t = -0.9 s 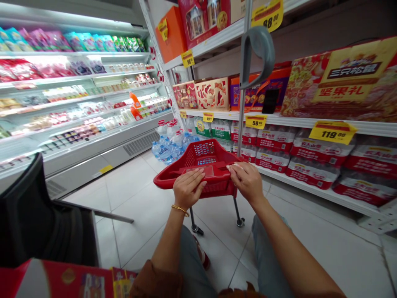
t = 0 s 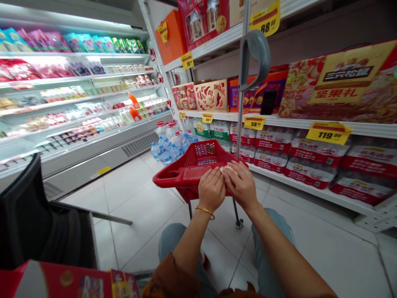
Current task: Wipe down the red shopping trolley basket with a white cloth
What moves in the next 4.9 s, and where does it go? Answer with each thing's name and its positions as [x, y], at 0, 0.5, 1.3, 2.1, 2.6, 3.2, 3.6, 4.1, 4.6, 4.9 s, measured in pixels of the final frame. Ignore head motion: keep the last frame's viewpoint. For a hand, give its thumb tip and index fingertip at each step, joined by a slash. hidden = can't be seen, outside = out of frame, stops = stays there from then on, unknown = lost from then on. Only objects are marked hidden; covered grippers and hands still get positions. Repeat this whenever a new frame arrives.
white cloth: [223, 169] [232, 167] [238, 161] [225, 169] [234, 167] [234, 166] [232, 167] [223, 172] [231, 171] [233, 171]
right hand: [226, 174]/[223, 169] [232, 170]/[229, 168] [240, 160]/[236, 160] [227, 171]/[224, 169] [235, 163]/[231, 165] [235, 162]/[231, 166] [235, 164]/[230, 166] [224, 176]/[221, 172] [234, 169]/[229, 170] [234, 165]/[229, 168]

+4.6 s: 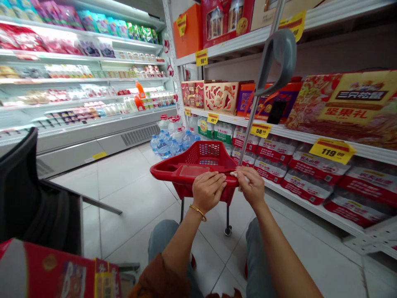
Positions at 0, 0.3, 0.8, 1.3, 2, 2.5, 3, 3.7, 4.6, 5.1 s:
red shopping trolley: [203, 165] [202, 164] [200, 165] [202, 167] [210, 164] [214, 159] [213, 158] [215, 158] [208, 158] [205, 159]
white cloth: [235, 175] [237, 174] [232, 177] [229, 179] [230, 176] [227, 175] [233, 172] [227, 172] [237, 170] [235, 171]
left hand: [225, 183]/[229, 177] [222, 182]/[226, 177] [214, 183]/[218, 180] [211, 183]/[215, 180] [227, 185]/[232, 176] [225, 184]/[230, 179] [226, 182]/[232, 176] [227, 182]/[231, 175] [236, 182]/[236, 174] [234, 181]/[234, 177]
right hand: [239, 173]/[233, 173] [239, 168]/[233, 171] [235, 172]/[229, 175] [233, 175]/[227, 177] [233, 176]/[229, 174] [231, 179]/[226, 176] [239, 173]/[233, 170] [233, 176]/[227, 172] [239, 171]/[247, 176] unknown

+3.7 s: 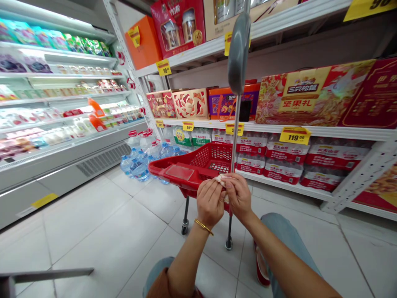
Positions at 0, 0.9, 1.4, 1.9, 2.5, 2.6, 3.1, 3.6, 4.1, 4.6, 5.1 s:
red shopping trolley: [203, 167] [196, 170] [192, 171] [190, 172] [194, 169] [195, 168] [199, 169] [197, 171] [192, 175] [186, 175] [184, 177]
white cloth: [221, 180] [230, 175] [229, 176] [228, 177] [223, 174] [222, 175] [224, 174] [217, 182] [209, 186] [199, 189] [196, 192]
left hand: [223, 192]/[226, 182] [232, 188]/[230, 180] [230, 188]/[229, 183] [230, 188]/[229, 182] [222, 190]/[224, 180] [222, 189]/[225, 181] [220, 188]/[224, 182] [207, 192]/[213, 191] [194, 194]/[203, 195] [181, 193]/[190, 198] [176, 193]/[187, 200]
right hand: [228, 183]/[220, 180] [233, 176]/[242, 178] unknown

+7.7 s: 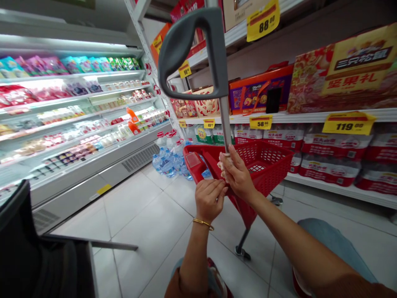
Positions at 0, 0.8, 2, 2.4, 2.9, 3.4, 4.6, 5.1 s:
red shopping trolley: [243, 174] [249, 173] [243, 170] [242, 169] [260, 164] [267, 160] [270, 163] [268, 167]
white cloth: [223, 164] [234, 142] [238, 165] [230, 138] [230, 163] [233, 162] [233, 169] [225, 141]
left hand: [225, 187]/[228, 184] [235, 193]/[232, 176] [239, 200]/[236, 180] [235, 201]/[232, 181] [227, 182]/[225, 162] [222, 136]/[239, 128] [225, 135]/[232, 131] [224, 133]/[229, 131]
right hand: [224, 168]/[222, 155] [229, 151]/[231, 136] [236, 167]/[239, 148] [232, 117]/[223, 117] [227, 154]/[223, 147] [233, 155]/[227, 143] [237, 165]/[226, 161] [223, 157]/[221, 139]

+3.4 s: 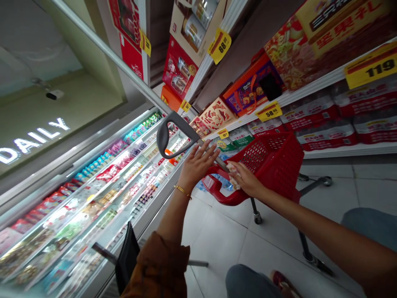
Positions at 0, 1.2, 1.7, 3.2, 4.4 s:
red shopping trolley: [257, 167] [266, 166] [266, 170] [264, 169] [267, 171]
white cloth: [234, 176] [237, 181] [221, 161] [219, 160] [250, 185]
left hand: [214, 162]/[222, 152] [216, 159]/[221, 154] [215, 158]/[219, 154] [216, 158]/[219, 156] [241, 180]/[243, 177]
right hand: [229, 172]/[225, 161] [237, 178]/[230, 175] [226, 173]/[214, 164] [220, 170]/[219, 157] [254, 197]/[243, 186]

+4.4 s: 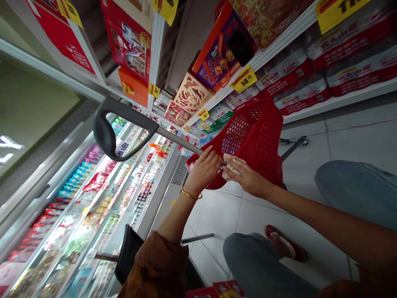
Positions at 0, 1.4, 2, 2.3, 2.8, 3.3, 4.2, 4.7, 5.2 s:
red shopping trolley: [243, 147] [242, 143] [241, 147] [241, 146] [247, 139] [246, 136] stops
white cloth: [228, 166] [235, 155] [236, 159] [241, 164] [247, 158] [253, 158] [248, 154] [251, 159] [255, 161]
left hand: [218, 163]/[221, 159] [233, 168]/[229, 155] [226, 174]/[225, 162] [230, 173]/[229, 161] [231, 165]/[231, 154] [239, 170]/[235, 153] [240, 161]/[242, 156] [236, 160]/[240, 154] [235, 160]/[241, 153]
right hand: [234, 176]/[221, 169] [232, 161]/[227, 156] [234, 171]/[227, 162] [235, 180]/[236, 167] [241, 172]/[241, 161] [249, 170]/[249, 160] [244, 166]/[246, 153] [250, 168]/[253, 156] [258, 167]/[255, 159]

